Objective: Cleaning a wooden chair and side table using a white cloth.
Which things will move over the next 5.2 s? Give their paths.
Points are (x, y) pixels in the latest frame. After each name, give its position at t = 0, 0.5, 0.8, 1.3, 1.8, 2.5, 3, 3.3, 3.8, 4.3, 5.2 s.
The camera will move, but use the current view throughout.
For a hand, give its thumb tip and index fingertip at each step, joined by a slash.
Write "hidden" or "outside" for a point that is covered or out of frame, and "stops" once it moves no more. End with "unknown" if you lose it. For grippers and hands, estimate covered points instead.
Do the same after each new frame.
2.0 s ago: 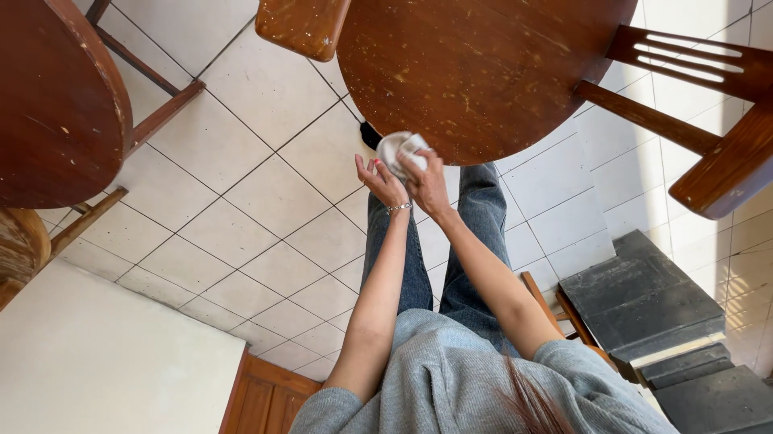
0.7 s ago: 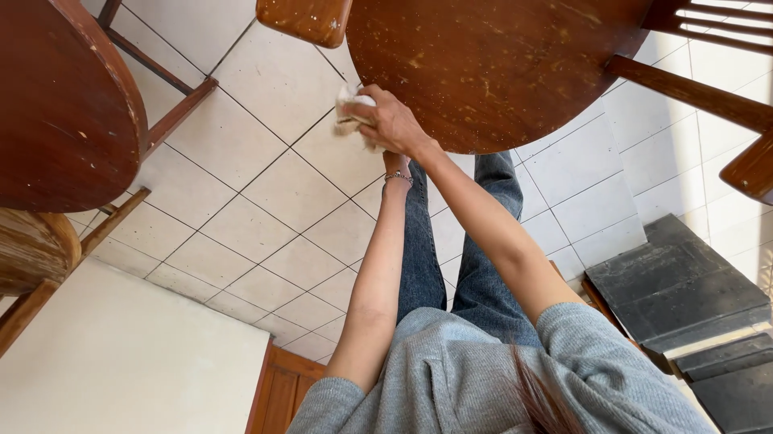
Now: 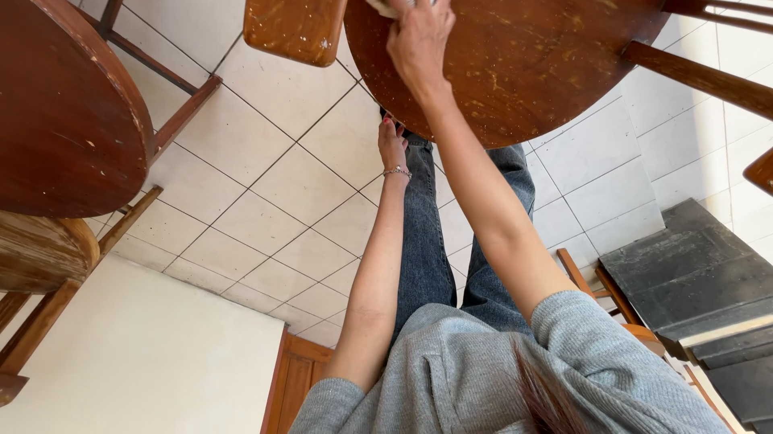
white cloth: (382, 6) (477, 84) (443, 155) (551, 112) (534, 156) (600, 185) (692, 225) outside outside (753, 143) outside
brown wooden chair with curved backrest: (501, 36) (501, 36) (501, 36) (501, 36) (501, 36) (501, 36) (441, 36) (436, 58) (434, 101) (403, 87) (374, 4)
left hand: (385, 121)/(391, 114) (378, 123)/(382, 119) (422, 136)/(379, 119) (436, 141)/(399, 122) (545, 107)/(525, 82) (755, 170)/(708, 122) (650, 211)/(642, 178) (646, 231)/(639, 189) (633, 298)/(608, 227) (603, 297)/(554, 226) outside
right hand: (398, 35)/(374, 4) (484, 127)/(469, 100) (456, 176)/(438, 159) (538, 148)/(539, 120) (548, 165)/(535, 149) (718, 86)/(699, 84) (670, 258)/(685, 247) (767, 205)/outside outside (696, 195)/(724, 173) outside

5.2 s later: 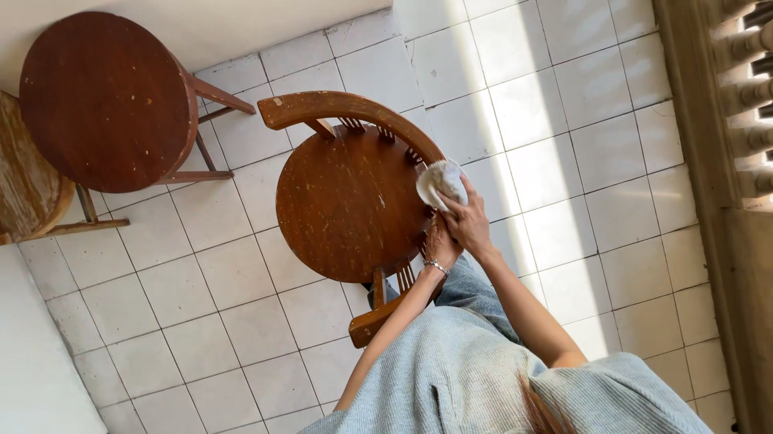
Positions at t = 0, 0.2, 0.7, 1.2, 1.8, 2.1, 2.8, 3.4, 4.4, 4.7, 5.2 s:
white cloth: (440, 183) (411, 139) (389, 145) (376, 153) (321, 156) (307, 149) (421, 184) (394, 223) (216, 252) (199, 262) (178, 271)
brown wooden chair with curved backrest: (356, 203) (356, 204) (352, 214) (346, 229) (326, 239) (321, 235) (329, 232) (306, 250) (200, 273) (203, 261) (200, 259)
left hand: (470, 232)/(445, 201) (472, 218)/(436, 193) (469, 219)/(432, 200) (460, 225)/(423, 208) (440, 232)/(399, 211) (437, 231)/(397, 208) (455, 237)/(412, 218) (407, 245)/(371, 224) (139, 307)/(105, 310) (144, 302)/(111, 306) (136, 306)/(104, 309)
right hand: (439, 214)/(437, 195) (426, 171)/(418, 148) (407, 162)/(403, 128) (396, 177)/(372, 163) (330, 172)/(314, 139) (315, 169)/(293, 131) (417, 172)/(417, 166) (385, 204)/(385, 210) (209, 269)/(211, 260) (207, 261)/(205, 252) (197, 274)/(196, 264)

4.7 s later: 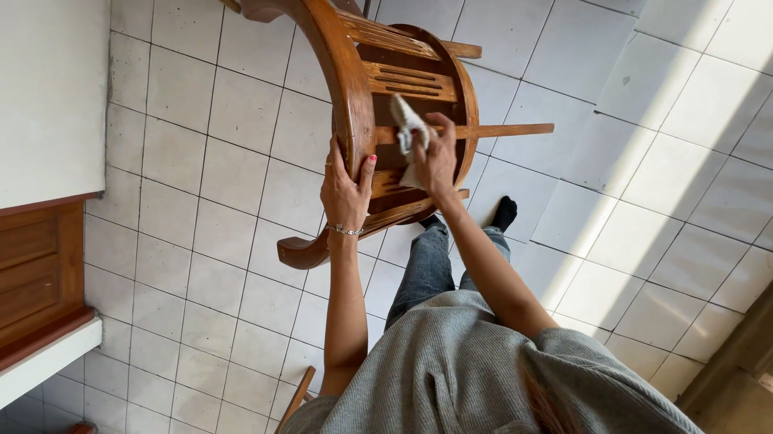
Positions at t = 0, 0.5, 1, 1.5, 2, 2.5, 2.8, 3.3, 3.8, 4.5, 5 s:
white cloth: (409, 130) (386, 126) (409, 126) (412, 125) (464, 120) (464, 126) (375, 154) (452, 144) (480, 119) (517, 139) (514, 172)
brown wooden chair with curved backrest: (399, 124) (402, 118) (414, 119) (424, 120) (425, 124) (422, 131) (431, 120) (481, 104) (499, 93) (499, 105) (509, 113)
left hand: (372, 156)/(333, 134) (367, 156)/(329, 135) (387, 160)/(355, 135) (394, 159)/(361, 136) (392, 164)/(358, 140) (384, 163)/(355, 135) (388, 166)/(379, 140) (425, 141)/(402, 103) (461, 141)/(425, 78) (467, 128)/(430, 61) (463, 152)/(432, 95)
right hand: (420, 135)/(419, 123) (403, 142)/(404, 129) (417, 137)/(409, 126) (420, 166)/(428, 107) (451, 146)/(460, 115) (454, 148)/(464, 125) (390, 182)/(385, 158) (442, 166)/(445, 150) (467, 140)/(470, 128) (504, 147)/(510, 139) (497, 180)/(503, 172)

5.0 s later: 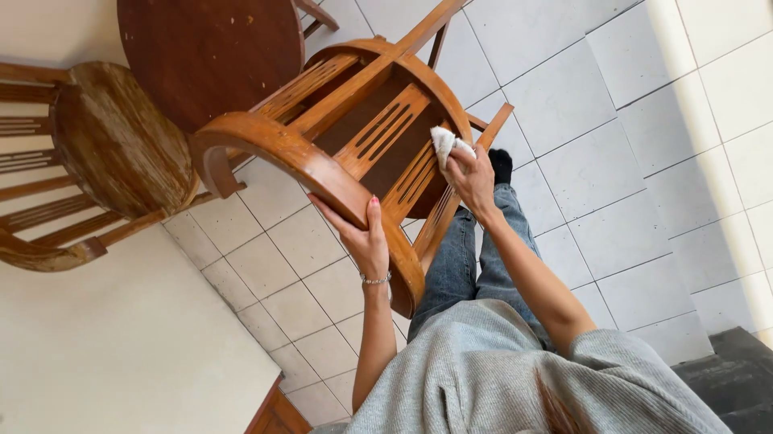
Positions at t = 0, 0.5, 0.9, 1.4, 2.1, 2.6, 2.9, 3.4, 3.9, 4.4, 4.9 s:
white cloth: (449, 146) (472, 138) (460, 190) (487, 186) (520, 156) (523, 141) (491, 172) (498, 223) (484, 220) (485, 218) (488, 212)
brown wooden chair with curved backrest: (368, 139) (419, 126) (438, 115) (459, 104) (464, 111) (468, 103) (468, 101) (474, 100) (464, 95) (458, 95) (451, 96)
left hand: (371, 197)/(308, 194) (411, 223)/(353, 217) (429, 228)/(377, 215) (459, 202)/(404, 192) (467, 220)/(411, 204) (479, 209)/(418, 194) (477, 209)/(418, 191) (471, 203)/(412, 195) (479, 207)/(422, 195) (478, 206)/(421, 194) (465, 218)/(409, 208)
right hand: (445, 166)/(443, 155) (471, 152)/(470, 143) (469, 204)/(467, 195) (482, 206)/(480, 193) (516, 169)/(507, 162) (520, 158)/(516, 147) (491, 189)/(492, 169) (492, 241)/(490, 226) (492, 233)/(485, 223) (482, 233)/(478, 227) (493, 219)/(486, 212)

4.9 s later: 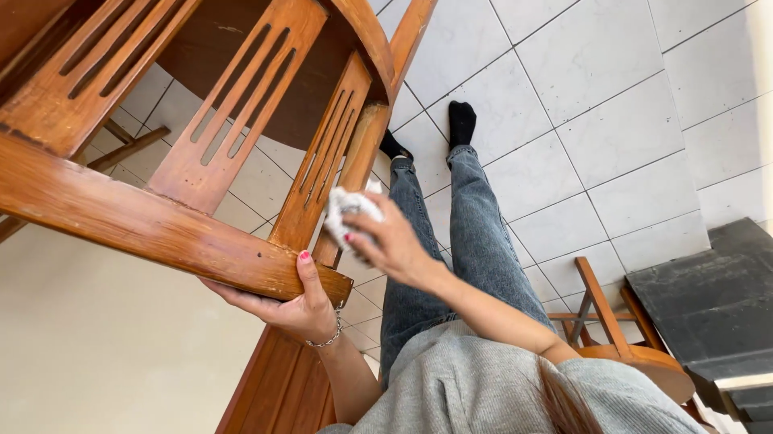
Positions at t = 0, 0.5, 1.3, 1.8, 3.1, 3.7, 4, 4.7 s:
white cloth: (351, 215) (414, 117) (319, 57) (221, 75) outside outside outside hidden
brown wooden chair with curved backrest: (211, 75) (227, 92) (118, 123) outside outside outside outside outside
left hand: (301, 254)/(205, 278) (293, 270)/(206, 286) (267, 295)/(156, 346) (243, 314)/(124, 361) outside outside outside (183, 426)/outside
right hand: (358, 224)/(351, 213) (420, 126)/(415, 108) (320, 83)/(321, 46) (226, 87)/(211, 54) outside outside outside unknown

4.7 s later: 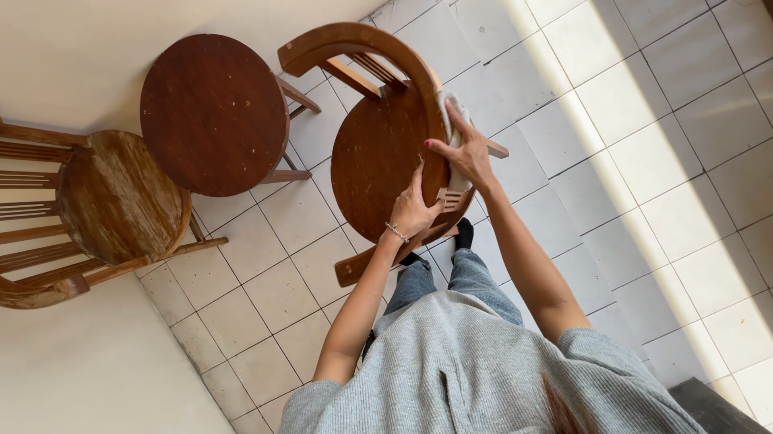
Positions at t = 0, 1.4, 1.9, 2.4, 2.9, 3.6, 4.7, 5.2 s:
white cloth: (453, 130) (501, 198) (410, 245) (424, 212) (442, 210) (441, 181) (451, 164) (454, 166)
brown wooden chair with curved backrest: (399, 163) (428, 147) (383, 149) (355, 159) (356, 170) (362, 171) (370, 166) (372, 164)
left hand: (444, 201)/(421, 160) (490, 245)/(488, 213) (399, 267)/(409, 239) (393, 271)/(392, 236) (407, 262)/(403, 233) (448, 228)/(440, 207) (453, 238)/(448, 202) (454, 237)/(452, 198)
right hand: (429, 143)/(445, 103) (491, 214)/(489, 206) (420, 260)/(413, 249) (426, 244)/(413, 224) (441, 230)/(426, 199) (433, 200)/(437, 182) (439, 182)/(437, 164) (441, 185)/(440, 166)

